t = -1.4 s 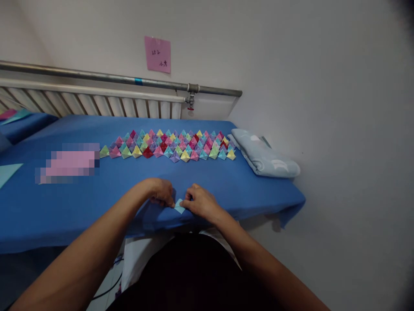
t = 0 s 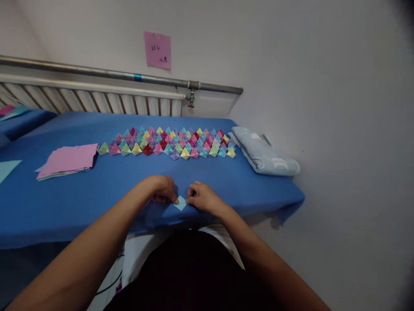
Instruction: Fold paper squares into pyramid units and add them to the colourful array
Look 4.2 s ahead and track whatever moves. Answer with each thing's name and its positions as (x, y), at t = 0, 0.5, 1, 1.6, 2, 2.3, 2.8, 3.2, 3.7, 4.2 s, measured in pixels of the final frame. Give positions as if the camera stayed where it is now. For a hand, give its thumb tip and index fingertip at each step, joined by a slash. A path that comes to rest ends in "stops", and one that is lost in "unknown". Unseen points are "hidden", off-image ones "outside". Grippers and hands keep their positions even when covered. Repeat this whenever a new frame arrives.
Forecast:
light blue folded origami paper: (180, 204) (181, 204) (178, 196) (185, 191) (185, 198) stops
left hand: (178, 206)/(169, 201) (176, 202)/(181, 200) (176, 199)/(176, 192) (184, 191)/(181, 190) (179, 198)/(182, 202) (182, 207)/(184, 205) (185, 207)/(185, 202) (184, 206)/(185, 203) (183, 203)/(184, 203) (181, 196)/(180, 203)
right hand: (188, 201)/(189, 199) (189, 199)/(190, 197) (189, 193)/(191, 190) (189, 194)/(190, 199) (191, 200)/(187, 201) (192, 207)/(187, 204) (190, 208)/(187, 203) (190, 205)/(187, 204) (190, 202)/(188, 203) (190, 196)/(191, 200)

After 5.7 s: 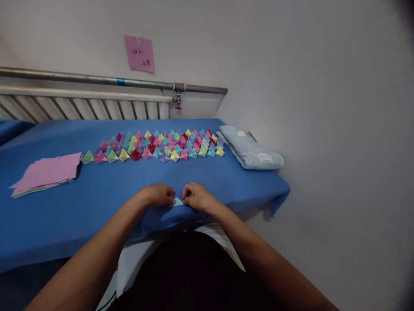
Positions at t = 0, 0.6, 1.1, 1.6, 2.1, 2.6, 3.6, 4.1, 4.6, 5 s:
light blue folded origami paper: (178, 202) (175, 201) (174, 202) (175, 201) (175, 201) (177, 201) (180, 200) (180, 199) (182, 194) (177, 192)
left hand: (173, 201)/(169, 204) (174, 200)/(166, 203) (171, 203)/(166, 205) (172, 202)/(165, 203) (173, 203)/(163, 205) (174, 204)/(164, 205) (176, 200)/(168, 203) (175, 202)/(170, 202) (171, 201)/(169, 201) (172, 192)/(172, 190)

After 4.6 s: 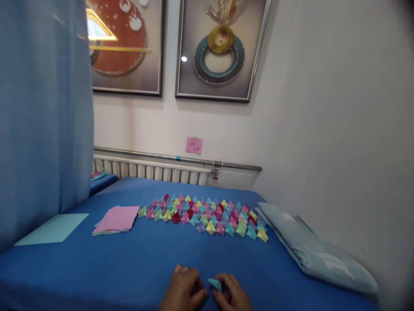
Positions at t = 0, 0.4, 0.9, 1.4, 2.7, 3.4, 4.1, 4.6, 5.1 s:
light blue folded origami paper: (215, 284) (210, 278) (207, 280) (208, 285) (210, 287) stops
left hand: (202, 289)/(199, 288) (205, 276)/(205, 272) (203, 277)/(205, 275) (205, 281)/(207, 282) (209, 286)/(205, 285) (201, 278)/(206, 280) (201, 275)/(206, 278) (202, 276)/(210, 278) (204, 275)/(211, 277)
right hand: (216, 285)/(210, 280) (212, 284)/(207, 277) (213, 285)/(209, 281) (212, 281)/(209, 284) (215, 286)/(211, 287) (219, 288)/(216, 291) (219, 294)/(219, 300) (219, 284)/(215, 282) (220, 291)/(213, 288)

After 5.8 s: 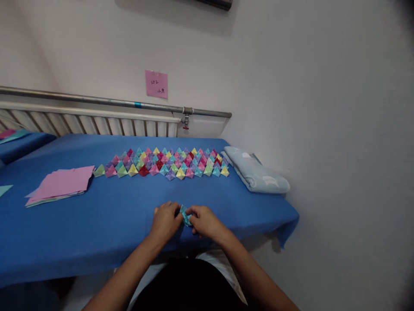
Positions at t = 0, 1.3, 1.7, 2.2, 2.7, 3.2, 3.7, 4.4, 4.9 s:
left hand: (179, 212)/(180, 213) (181, 206)/(182, 210) (180, 207)/(180, 211) (180, 207)/(181, 211) (179, 206)/(183, 207) (171, 209)/(178, 205) (179, 217)/(178, 209) (175, 215)/(181, 214) (182, 211)/(183, 214)
right hand: (190, 218)/(182, 217) (190, 209)/(187, 211) (189, 207)/(187, 210) (189, 207)/(187, 210) (192, 207)/(191, 206) (186, 218)/(183, 216) (185, 216)/(186, 207) (189, 219)/(184, 211) (190, 214)/(184, 211)

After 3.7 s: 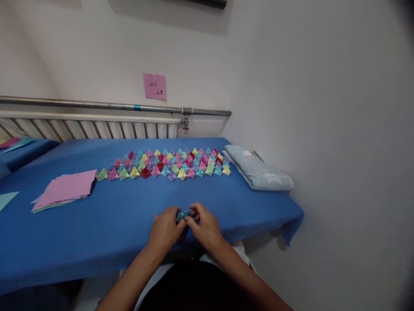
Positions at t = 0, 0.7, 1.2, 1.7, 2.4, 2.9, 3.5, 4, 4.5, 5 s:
left hand: (182, 218)/(180, 210) (178, 216)/(184, 215) (184, 212)/(186, 215) (181, 210)/(185, 213) (181, 211)/(183, 213) (176, 210)/(180, 207) (175, 219)/(183, 215) (175, 216)/(184, 214) (172, 205)/(174, 204) (178, 173)/(178, 172)
right hand: (188, 217)/(188, 208) (192, 220)/(186, 212) (193, 214)/(186, 212) (192, 211)/(189, 212) (191, 210)/(190, 212) (198, 218)/(191, 217) (195, 220)/(188, 215) (196, 219)/(188, 214) (210, 209)/(210, 209) (209, 195)/(208, 193)

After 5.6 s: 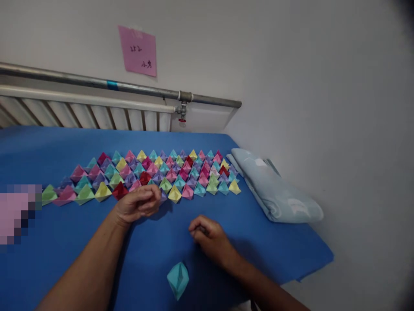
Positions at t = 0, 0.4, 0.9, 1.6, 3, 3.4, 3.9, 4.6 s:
left hand: (154, 192)/(157, 199) (153, 201)/(155, 213) (173, 228)/(179, 242) (181, 235)/(188, 244) (181, 240)/(184, 247) (185, 238)/(188, 246) stops
right hand: (195, 233)/(191, 234) (166, 224)/(162, 227) (165, 228)/(175, 225) (176, 217)/(179, 224) (172, 229)/(182, 226) (173, 225)/(182, 226) (172, 221)/(179, 225) (175, 223)/(179, 226)

